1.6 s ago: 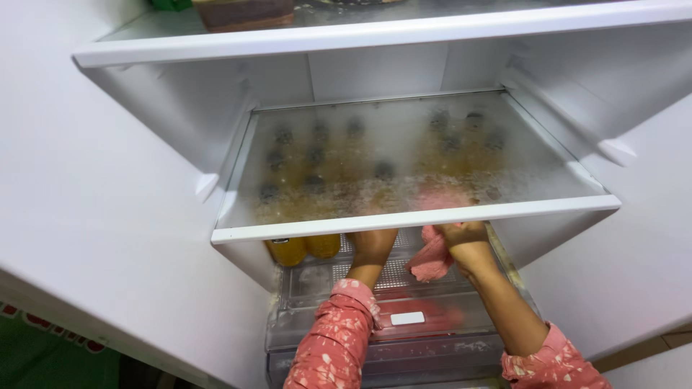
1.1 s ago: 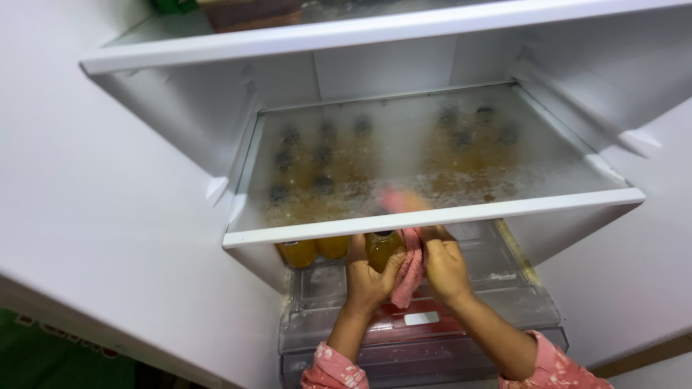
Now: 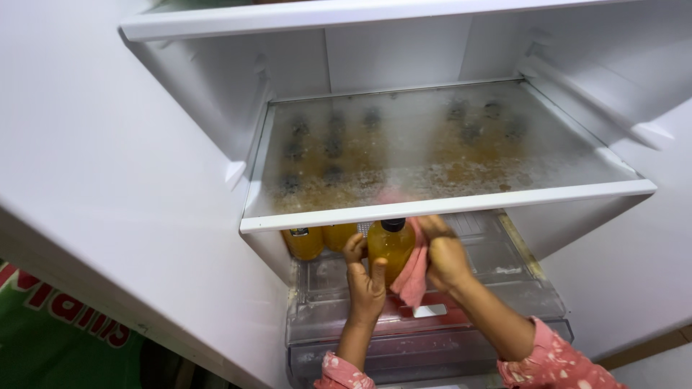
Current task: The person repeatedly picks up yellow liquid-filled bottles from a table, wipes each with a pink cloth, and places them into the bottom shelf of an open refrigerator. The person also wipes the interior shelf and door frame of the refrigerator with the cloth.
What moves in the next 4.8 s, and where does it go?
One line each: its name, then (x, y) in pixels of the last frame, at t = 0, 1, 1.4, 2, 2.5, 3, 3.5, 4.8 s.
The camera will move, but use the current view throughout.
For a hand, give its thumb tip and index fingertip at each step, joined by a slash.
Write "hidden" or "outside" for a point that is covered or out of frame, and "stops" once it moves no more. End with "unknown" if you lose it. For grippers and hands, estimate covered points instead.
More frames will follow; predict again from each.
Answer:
pink and purple cloth: (412, 270) (424, 308) (437, 301) (419, 230) (441, 240) (511, 231) (427, 275) (430, 293)
black-capped yellow juice bottle: (390, 246) (409, 253) (396, 249) (375, 242) (375, 241) (385, 241) (394, 241) (425, 161)
left hand: (383, 261)/(367, 235) (426, 273)/(389, 236) (413, 265)/(375, 238) (399, 259)/(353, 242) (402, 258)/(355, 240) (411, 262)/(360, 237) (413, 264)/(365, 236) (413, 274)/(403, 237)
right hand: (423, 223)/(409, 214) (420, 254)/(405, 236) (421, 248)/(416, 248) (389, 209)/(393, 192) (395, 237)/(392, 218) (494, 242)/(499, 230) (403, 304)/(410, 269) (423, 213)/(428, 215)

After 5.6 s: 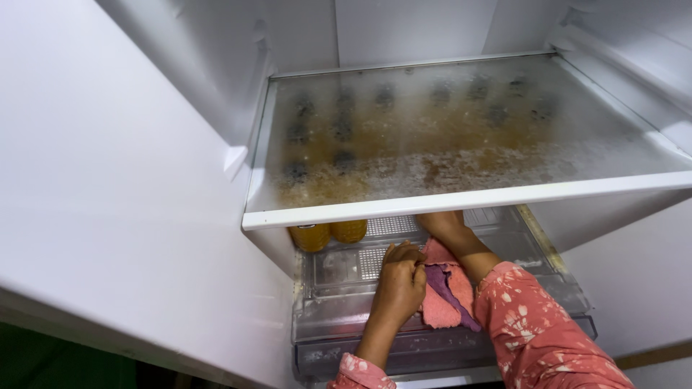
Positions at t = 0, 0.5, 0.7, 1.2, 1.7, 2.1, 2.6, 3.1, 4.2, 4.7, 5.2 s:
pink and purple cloth: (447, 290) (415, 273) (405, 276) (424, 296) (438, 330) (488, 225) (448, 268) (461, 233) (461, 237) (441, 298) (458, 277)
black-capped yellow juice bottle: (384, 124) (384, 124) (379, 127) (398, 191) (400, 259) (415, 259) (421, 257) (425, 252) (429, 262) (417, 269) (410, 250)
left hand: (421, 265)/(424, 258) (376, 249)/(376, 243) (372, 251)/(372, 243) (399, 249)/(369, 235) (432, 267)/(385, 228) (437, 274)/(391, 230) (439, 277)/(398, 229) (431, 268)/(402, 232) (460, 294)/(419, 232) (449, 277)/(405, 240) (443, 262)/(404, 235)
right hand: (418, 203)/(422, 203) (398, 187)/(403, 182) (384, 181)/(389, 174) (396, 217)/(400, 204) (425, 312)/(423, 266) (504, 226)/(497, 206) (444, 239)/(427, 220) (465, 224)/(445, 212) (467, 227)/(448, 221) (435, 249)/(415, 254) (440, 277)/(434, 244)

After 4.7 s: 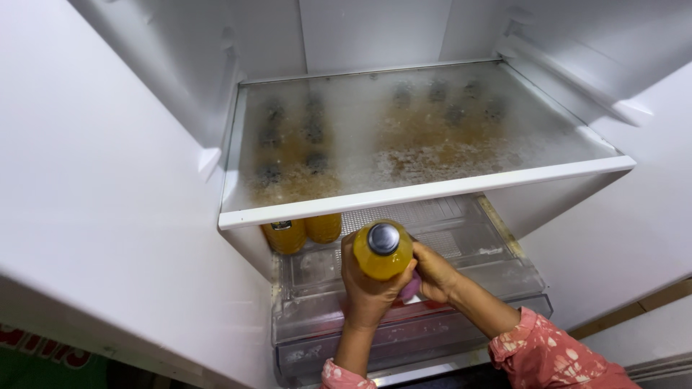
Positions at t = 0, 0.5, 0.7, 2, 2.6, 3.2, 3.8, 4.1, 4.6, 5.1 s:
pink and purple cloth: (411, 285) (425, 264) (419, 263) (400, 232) (366, 251) (438, 246) (412, 244) (415, 239) (416, 224) (421, 230)
black-capped yellow juice bottle: (383, 252) (378, 239) (382, 230) (413, 151) stops
black-capped yellow juice bottle: (321, 203) (321, 203) (321, 203) (321, 203) (328, 210) (386, 240) (384, 238) (387, 239) (390, 242) (395, 240)
left hand: (415, 263)/(374, 231) (411, 252)/(375, 229) (408, 246)/(366, 221) (361, 233)/(334, 225) (358, 232)/(307, 225) (407, 253)/(366, 223) (401, 255)/(361, 220) (380, 249)/(366, 227) (405, 257)/(362, 231) (426, 266)/(373, 216)
right hand: (404, 242)/(387, 248) (409, 267)/(403, 237) (402, 272)/(404, 222) (407, 201)/(414, 202) (348, 234)/(342, 228) (436, 213)/(423, 204) (417, 231)/(398, 217) (417, 220)/(404, 203) (423, 195)/(410, 198) (416, 200)/(398, 205)

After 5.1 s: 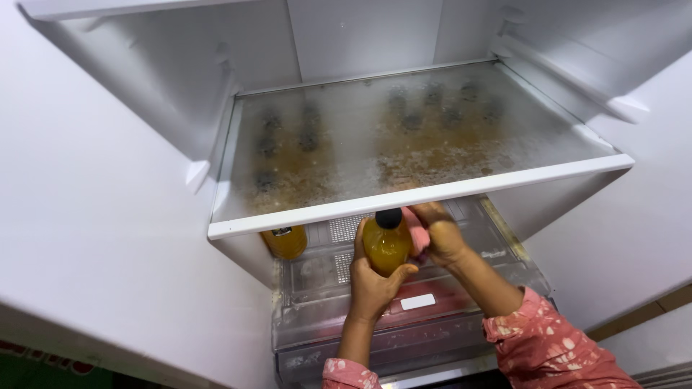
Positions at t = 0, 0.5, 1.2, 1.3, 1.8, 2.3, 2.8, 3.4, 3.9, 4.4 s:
pink and purple cloth: (416, 232) (413, 270) (403, 261) (398, 254) (381, 184) (370, 212) (359, 237) (374, 247) (394, 224) (393, 269)
black-capped yellow juice bottle: (387, 243) (384, 240) (370, 205) (368, 194) (364, 147) (359, 137) (357, 129) stops
black-capped yellow juice bottle: (313, 169) (313, 169) (313, 169) (313, 169) (313, 169) (313, 169) (315, 166) (326, 242) (347, 248) (357, 241)
left hand: (421, 269)/(368, 218) (412, 257)/(364, 224) (384, 254)/(344, 222) (383, 251)/(343, 221) (375, 254)/(336, 223) (363, 253)/(328, 225) (343, 247)/(316, 231) (345, 257)/(311, 232) (371, 258)/(339, 227) (393, 255)/(350, 234)
right hand: (412, 201)/(395, 207) (403, 244)/(396, 242) (369, 235)/(380, 214) (366, 221)/(379, 208) (363, 199)/(368, 203) (338, 214)/(349, 212) (331, 208)/(337, 202) (350, 266)/(348, 224) (395, 207)/(387, 192) (392, 212)/(370, 217)

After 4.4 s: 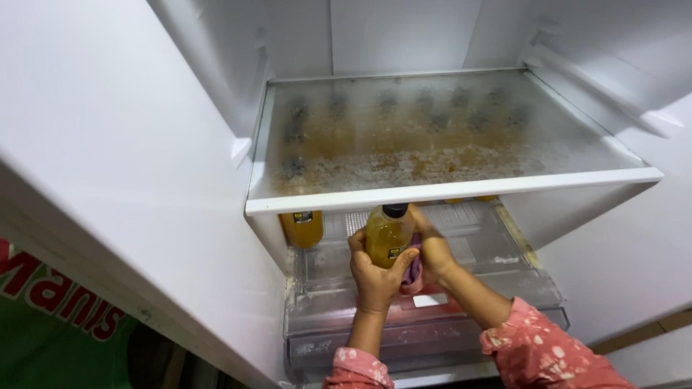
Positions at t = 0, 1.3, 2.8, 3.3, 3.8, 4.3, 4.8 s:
pink and purple cloth: (413, 268) (428, 260) (413, 242) (409, 218) (382, 223) (348, 154) (346, 156)
black-capped yellow juice bottle: (389, 234) (401, 236) (390, 219) (401, 166) (398, 152) stops
left hand: (417, 253)/(374, 230) (406, 249)/(381, 210) (401, 241)/(366, 211) (401, 239)/(362, 212) (391, 235)/(351, 214) (361, 234)/(336, 223) (353, 233)/(330, 224)
right hand: (416, 212)/(393, 215) (418, 206)/(405, 212) (393, 248)/(399, 215) (386, 217)/(399, 201) (368, 223)/(379, 210) (353, 218)/(363, 215) (362, 218)/(370, 218)

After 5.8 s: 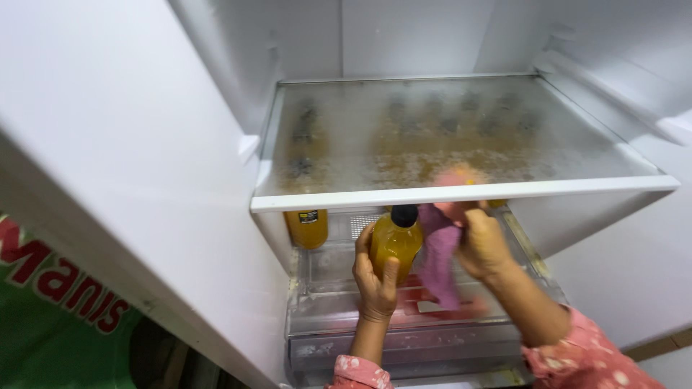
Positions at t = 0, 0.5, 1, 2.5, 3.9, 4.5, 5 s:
pink and purple cloth: (443, 240) (420, 285) (424, 280) (435, 282) (459, 269) (503, 252) (498, 251)
black-capped yellow juice bottle: (396, 244) (403, 237) (407, 236) (392, 249) (444, 213) (523, 196) (522, 197)
left hand: (395, 258)/(378, 222) (426, 260)/(383, 219) (435, 266)/(391, 226) (417, 266)/(382, 237) (425, 250)/(391, 210) (413, 244)/(382, 216) (363, 237)/(323, 235)
right hand: (458, 206)/(447, 189) (423, 217)/(401, 219) (428, 217)/(408, 216) (411, 222)/(397, 234) (427, 236)/(452, 215) (502, 212)/(545, 199) (509, 210)/(540, 209)

